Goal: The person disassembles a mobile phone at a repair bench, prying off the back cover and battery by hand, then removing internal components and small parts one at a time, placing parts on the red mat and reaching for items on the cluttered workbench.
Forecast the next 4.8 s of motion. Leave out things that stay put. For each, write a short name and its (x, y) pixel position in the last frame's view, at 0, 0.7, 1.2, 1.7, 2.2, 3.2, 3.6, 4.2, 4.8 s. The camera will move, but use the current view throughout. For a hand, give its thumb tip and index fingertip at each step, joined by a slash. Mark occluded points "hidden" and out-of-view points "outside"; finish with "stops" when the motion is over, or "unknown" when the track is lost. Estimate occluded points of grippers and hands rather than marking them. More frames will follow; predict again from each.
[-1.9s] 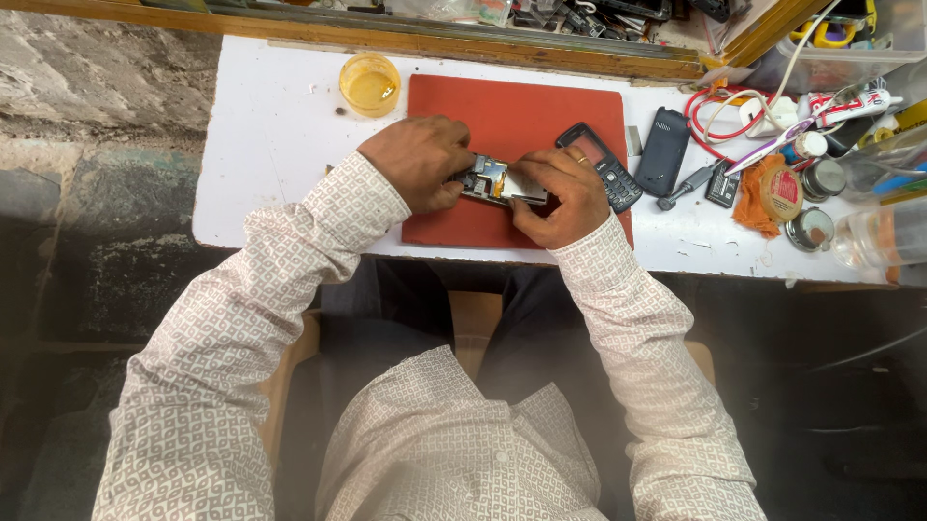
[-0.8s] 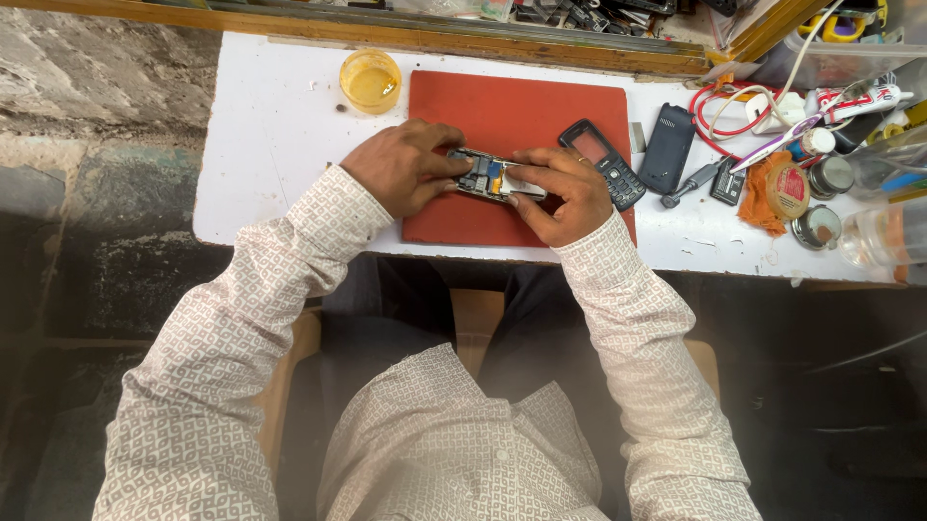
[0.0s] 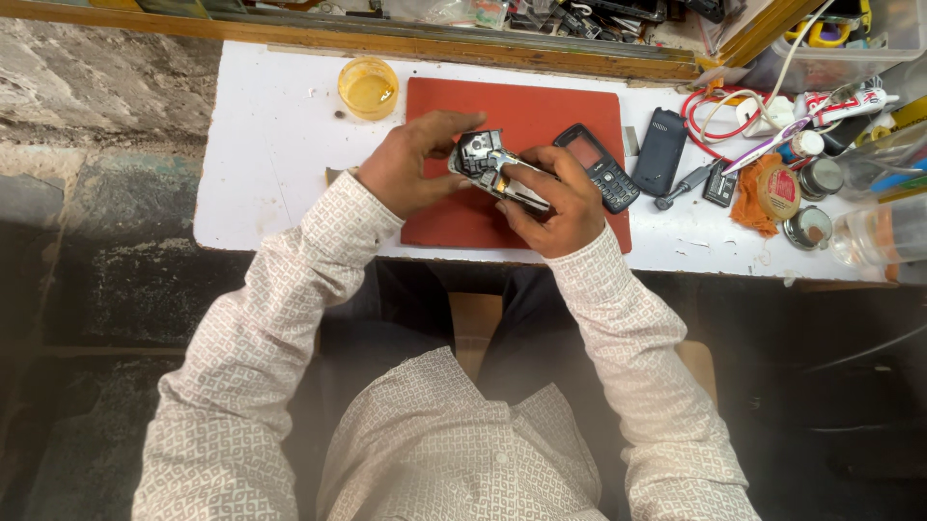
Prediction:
opened phone body with exposed internals: (500, 178) (509, 244) (520, 262) (487, 238) (486, 236) (489, 247) (499, 185) stops
small black plastic inner cover: (479, 148) (510, 202) (519, 222) (604, 226) (591, 241) (555, 332) hidden hidden hidden
left hand: (467, 185)/(478, 116) (502, 223)/(510, 193) (515, 244)/(522, 204) (477, 219)/(484, 188) (474, 213)/(480, 188) (482, 211)/(486, 220) (492, 150)/(501, 150) (493, 163)/(498, 158) (495, 166)/(501, 158)
right hand: (504, 206)/(508, 167) (542, 236)/(559, 203) (552, 225)/(552, 205) (605, 228)/(577, 204) (602, 251)/(583, 208) (562, 317)/(563, 308) (587, 273)/(594, 266) (508, 166)/(518, 166) (509, 157)/(519, 164)

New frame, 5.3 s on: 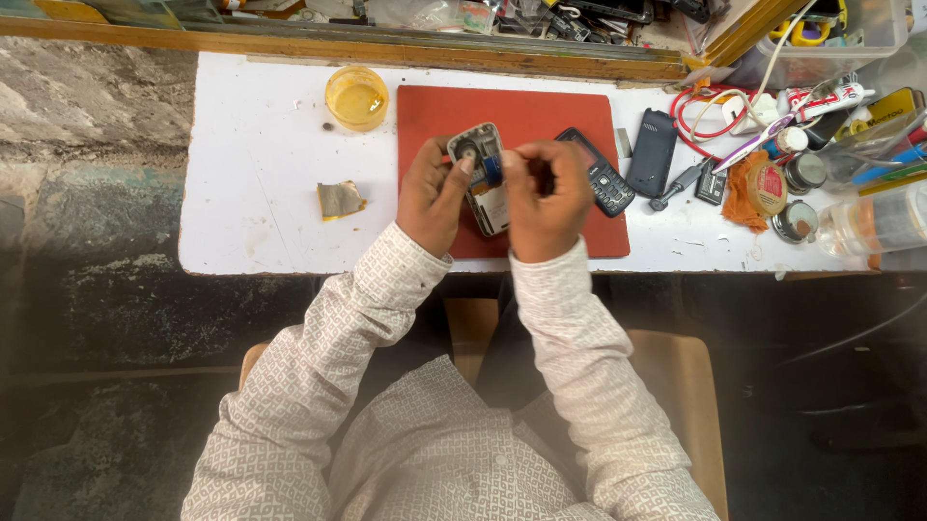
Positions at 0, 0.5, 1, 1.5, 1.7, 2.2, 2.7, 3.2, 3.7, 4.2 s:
left hand: (470, 159)/(474, 146) (457, 151)/(461, 142) (479, 169)/(464, 141) (483, 174)/(467, 149) (485, 176)/(470, 151) (466, 158)/(465, 129) (466, 156)/(465, 135) (463, 156)/(462, 146) stops
right hand: (509, 150)/(521, 157) (513, 219)/(515, 199) (507, 213)/(514, 205) (500, 224)/(508, 217) (502, 224)/(508, 219) (502, 221)/(510, 217) (503, 222)/(512, 217) (499, 227)/(510, 220) (498, 225)/(508, 213) (518, 215)/(523, 210)

